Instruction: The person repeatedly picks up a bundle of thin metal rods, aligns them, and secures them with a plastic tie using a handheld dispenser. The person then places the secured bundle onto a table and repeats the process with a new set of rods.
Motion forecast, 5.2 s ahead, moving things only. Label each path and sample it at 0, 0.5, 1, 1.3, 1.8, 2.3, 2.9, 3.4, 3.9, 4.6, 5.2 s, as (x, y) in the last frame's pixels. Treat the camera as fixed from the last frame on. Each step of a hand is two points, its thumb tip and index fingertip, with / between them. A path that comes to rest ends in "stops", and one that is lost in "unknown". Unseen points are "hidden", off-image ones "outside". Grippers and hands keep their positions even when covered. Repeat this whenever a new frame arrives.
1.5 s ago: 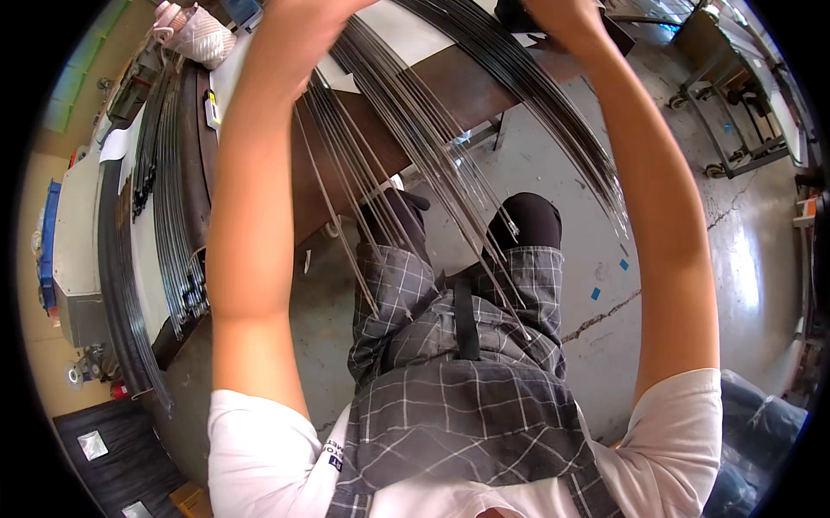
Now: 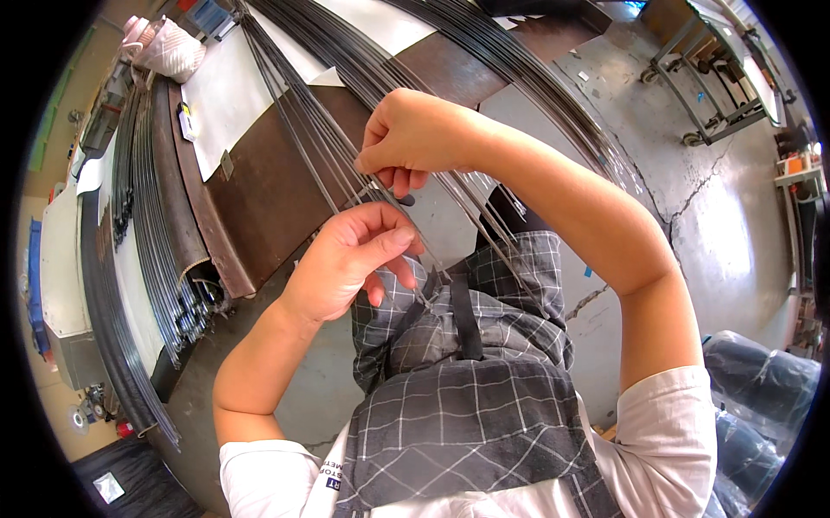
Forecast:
small bundle of thin metal rods: (327, 140) (327, 138) (321, 141) (322, 141) (323, 141) (317, 140) (309, 137) (312, 136) (320, 139) (348, 205) (348, 205)
left hand: (404, 227)/(410, 239) (409, 228)/(411, 238) (358, 221)/(391, 251) (378, 231)/(393, 251) (387, 239)/(398, 246) (401, 248)/(419, 249) (415, 232)/(414, 251) (323, 267)/(339, 301) (282, 181)/(299, 194) outside outside
right hand: (363, 167)/(383, 175) (360, 162)/(377, 171) (345, 169)/(366, 172) (347, 170)/(370, 171) (348, 161)/(365, 173) (348, 174)/(348, 193) (356, 174)/(342, 190) (358, 218)/(386, 235) (359, 193)/(403, 202) outside outside

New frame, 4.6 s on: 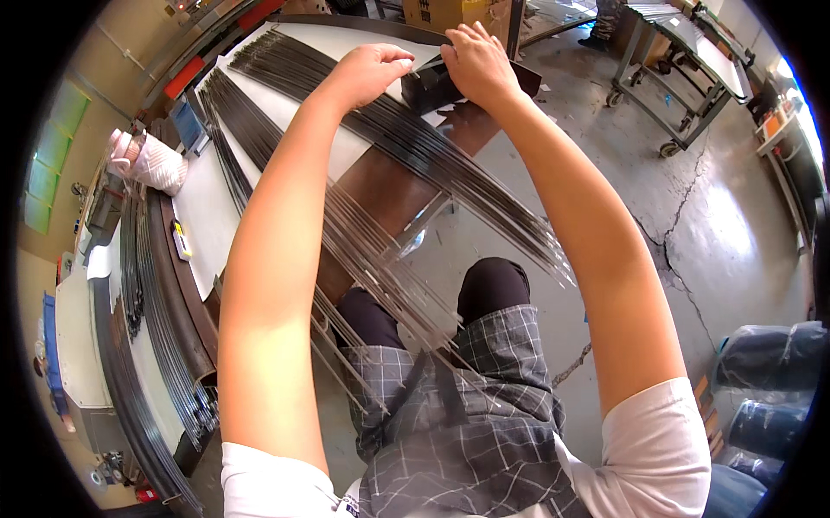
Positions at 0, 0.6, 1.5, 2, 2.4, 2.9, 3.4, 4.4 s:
small bundle of thin metal rods: (322, 317) (322, 317) (322, 317) (305, 274) (312, 277) (308, 275) (308, 275) (299, 276)
left hand: (407, 65)/(411, 64) (405, 67)/(401, 70) (193, 298)/(207, 275) (317, 376)/(324, 376) (330, 375)/(339, 378) (327, 378)/(340, 381) (331, 371)/(343, 371) (341, 396)/(349, 396)
right hand: (449, 47)/(452, 41) (447, 47)/(451, 44) (400, 110)/(402, 91) (357, 334)/(372, 326) (364, 328)/(384, 320) (367, 328)/(385, 320) (369, 325)/(380, 318) (339, 333)/(356, 332)

